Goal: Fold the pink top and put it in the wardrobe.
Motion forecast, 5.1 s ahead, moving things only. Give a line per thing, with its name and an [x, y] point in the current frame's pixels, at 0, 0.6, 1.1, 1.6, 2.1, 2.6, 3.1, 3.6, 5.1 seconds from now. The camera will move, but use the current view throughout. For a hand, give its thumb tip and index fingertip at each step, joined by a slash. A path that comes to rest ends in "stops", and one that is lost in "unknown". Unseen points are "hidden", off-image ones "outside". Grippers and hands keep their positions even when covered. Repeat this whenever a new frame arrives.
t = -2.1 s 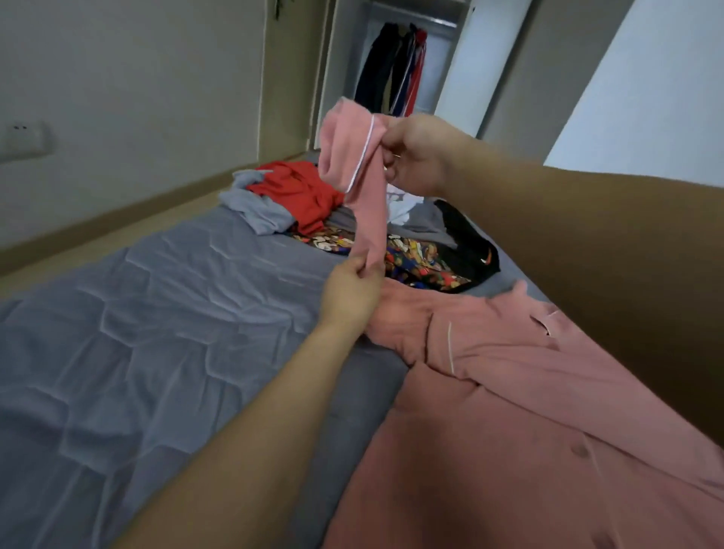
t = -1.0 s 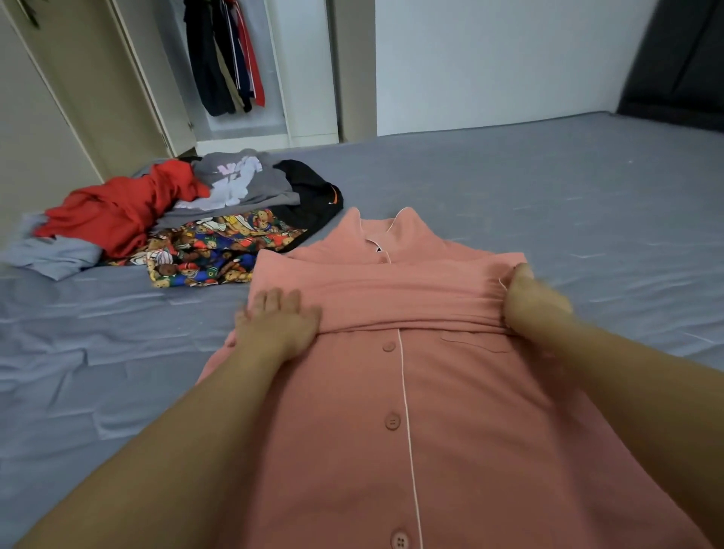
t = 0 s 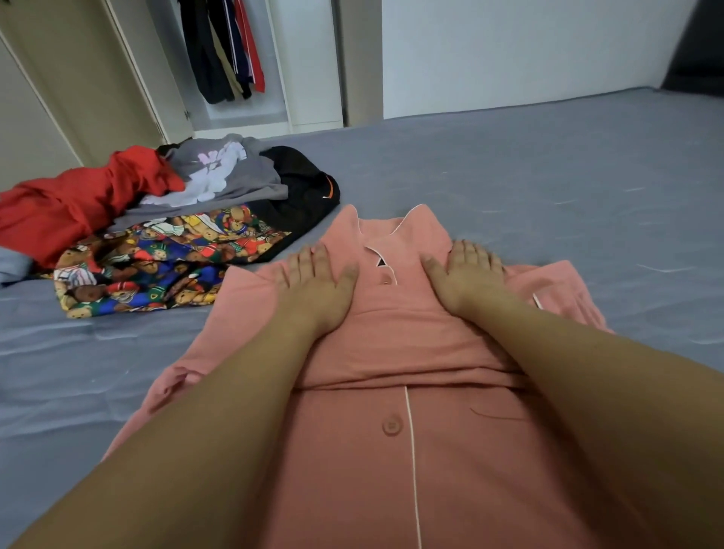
pink top: [405, 424] [411, 416] [411, 461] [411, 457] [406, 490] outside outside [416, 538] [405, 377]
left hand: [349, 264]/[316, 243] [332, 263]/[343, 249] [322, 275]/[334, 251] [305, 301]/[264, 282] [393, 413]/[375, 343] outside/[377, 506] outside outside [246, 308]/[228, 307]
right hand: [426, 254]/[458, 241] [442, 252]/[446, 253] [443, 274]/[436, 257] [464, 289]/[484, 264] [458, 359]/[466, 310] outside/[474, 486] outside outside/[589, 498] [577, 286]/[579, 294]

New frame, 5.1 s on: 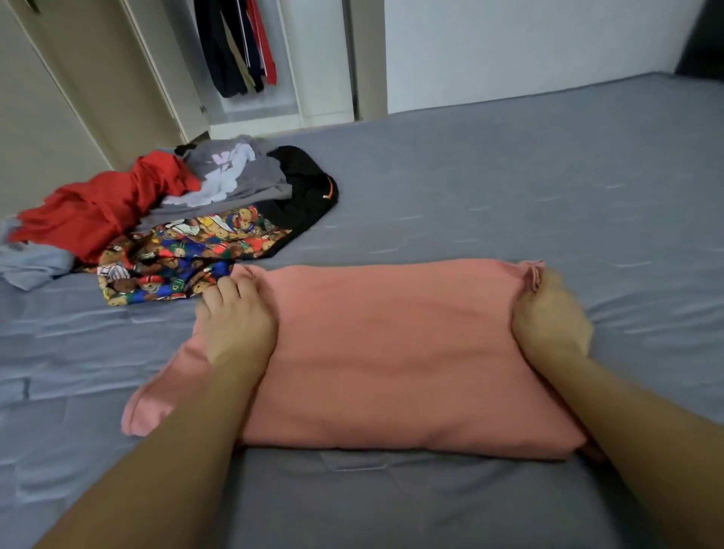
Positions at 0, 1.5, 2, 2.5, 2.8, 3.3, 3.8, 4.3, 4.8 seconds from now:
pink top: [385, 357] [395, 359] [408, 365] [407, 370] [391, 363] [384, 356] [376, 352] [476, 358] [519, 360]
left hand: [252, 297]/[237, 296] [443, 403]/[418, 345] [431, 419]/[412, 362] [426, 420]/[412, 364] [423, 418]/[404, 357] [192, 395]/[151, 391] [183, 375]/[178, 401] [418, 239]/[414, 249] [474, 305]/[455, 294]
right hand: [537, 280]/[541, 287] [596, 468]/[606, 469] [574, 455]/[613, 437] [704, 470]/[722, 485] [494, 402]/[496, 338] [324, 328]/[339, 287] [344, 307]/[358, 272] [606, 317]/[571, 317] [572, 307]/[555, 311]

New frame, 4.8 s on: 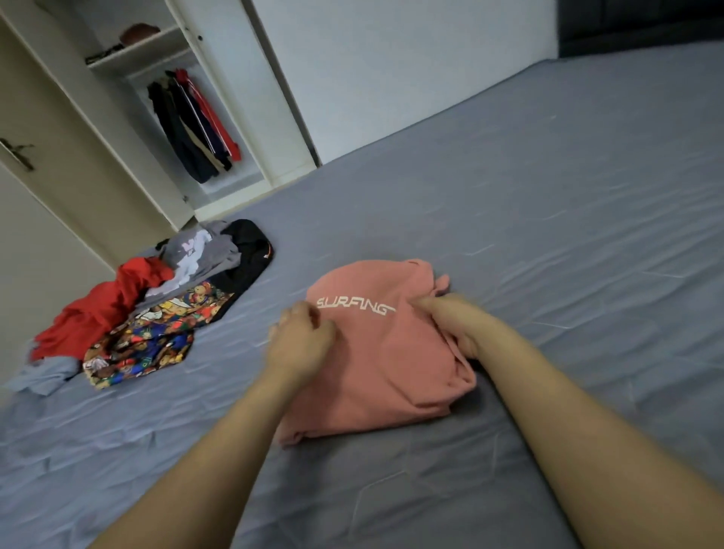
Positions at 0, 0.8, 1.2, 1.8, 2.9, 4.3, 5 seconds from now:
pink top: [379, 351] [367, 359] [361, 346] [312, 425] [352, 445] [344, 441] hidden
left hand: [327, 320]/[320, 315] [305, 315]/[300, 334] [398, 450]/[374, 377] [210, 444]/[214, 439] [276, 383]/[262, 392] [268, 376]/[285, 388] unknown
right hand: [408, 300]/[410, 305] [383, 293]/[384, 298] [390, 288]/[391, 277] [342, 306]/[380, 324] [387, 335]/[444, 315] [375, 362]/[386, 368] unknown

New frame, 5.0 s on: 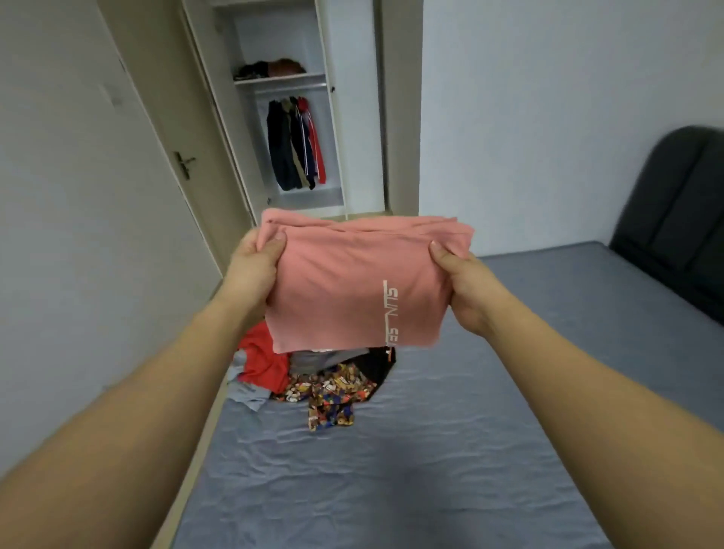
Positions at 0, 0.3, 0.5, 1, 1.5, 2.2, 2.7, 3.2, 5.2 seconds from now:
pink top: [360, 283] [76, 131] outside outside outside [37, 73] [156, 70] [216, 71] [254, 67]
left hand: [282, 232]/[288, 232] outside outside outside outside [26, 51]/[31, 54] [144, 57]/[146, 59] [202, 59]/[204, 61] [242, 62]/[240, 63]
right hand: [428, 243]/[422, 243] [255, 9]/[256, 35] outside/[47, 21] outside outside [97, 47]/[92, 47] [190, 52]/[187, 51] [238, 59]/[237, 58] [259, 53]/[261, 50]

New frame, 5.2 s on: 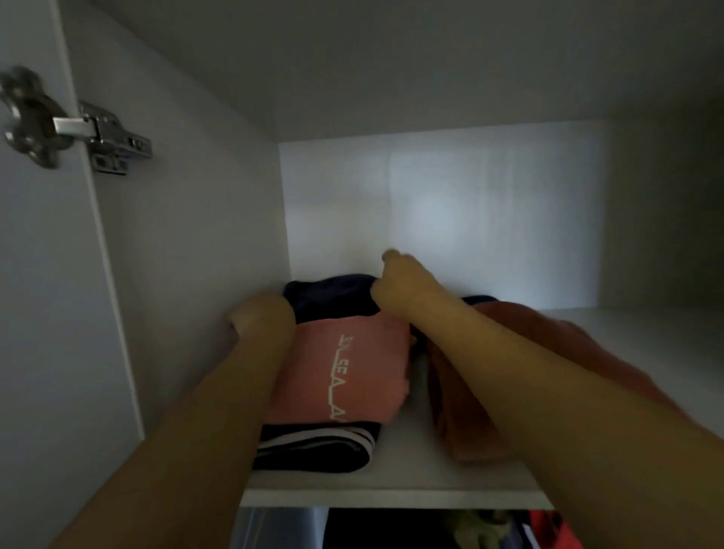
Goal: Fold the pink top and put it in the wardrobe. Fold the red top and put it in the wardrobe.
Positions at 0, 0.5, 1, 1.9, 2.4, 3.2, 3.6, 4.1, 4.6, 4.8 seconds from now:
pink top: [339, 368] [310, 385] stops
left hand: [275, 311]/[267, 308] [613, 325]/[579, 306] unknown
right hand: [382, 284]/[389, 265] outside unknown

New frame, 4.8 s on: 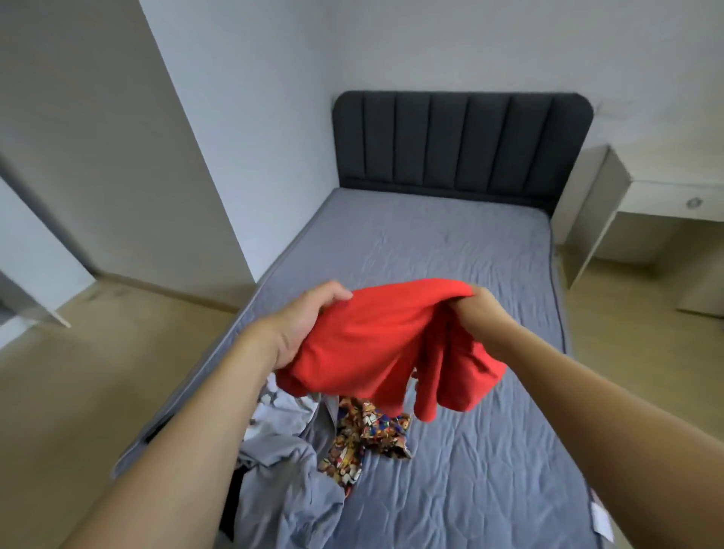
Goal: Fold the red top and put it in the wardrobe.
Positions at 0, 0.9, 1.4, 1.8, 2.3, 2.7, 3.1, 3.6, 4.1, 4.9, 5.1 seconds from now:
red top: [385, 340] [629, 328] [545, 446] [530, 502] [559, 508] [540, 446] [558, 317] [537, 366] [518, 439] [497, 460] [493, 471]
left hand: [357, 304]/[364, 323] [517, 329]/[523, 316] [572, 543]/[555, 539] [498, 525]/[474, 541] [547, 546]/[527, 535] [506, 449]/[494, 450] [514, 293]/[504, 287] [471, 413]/[460, 402] [527, 464]/[518, 464] [493, 522]/[480, 522] [488, 525]/[476, 528]
right hand: [447, 298]/[433, 297] [563, 271]/[556, 269] [594, 451]/[581, 452] [493, 475]/[468, 448] [511, 471]/[503, 469] [512, 395]/[502, 394] [552, 259]/[555, 265] [541, 409]/[539, 408] [485, 423]/[473, 411] [450, 434]/[428, 425] [458, 454]/[440, 449]

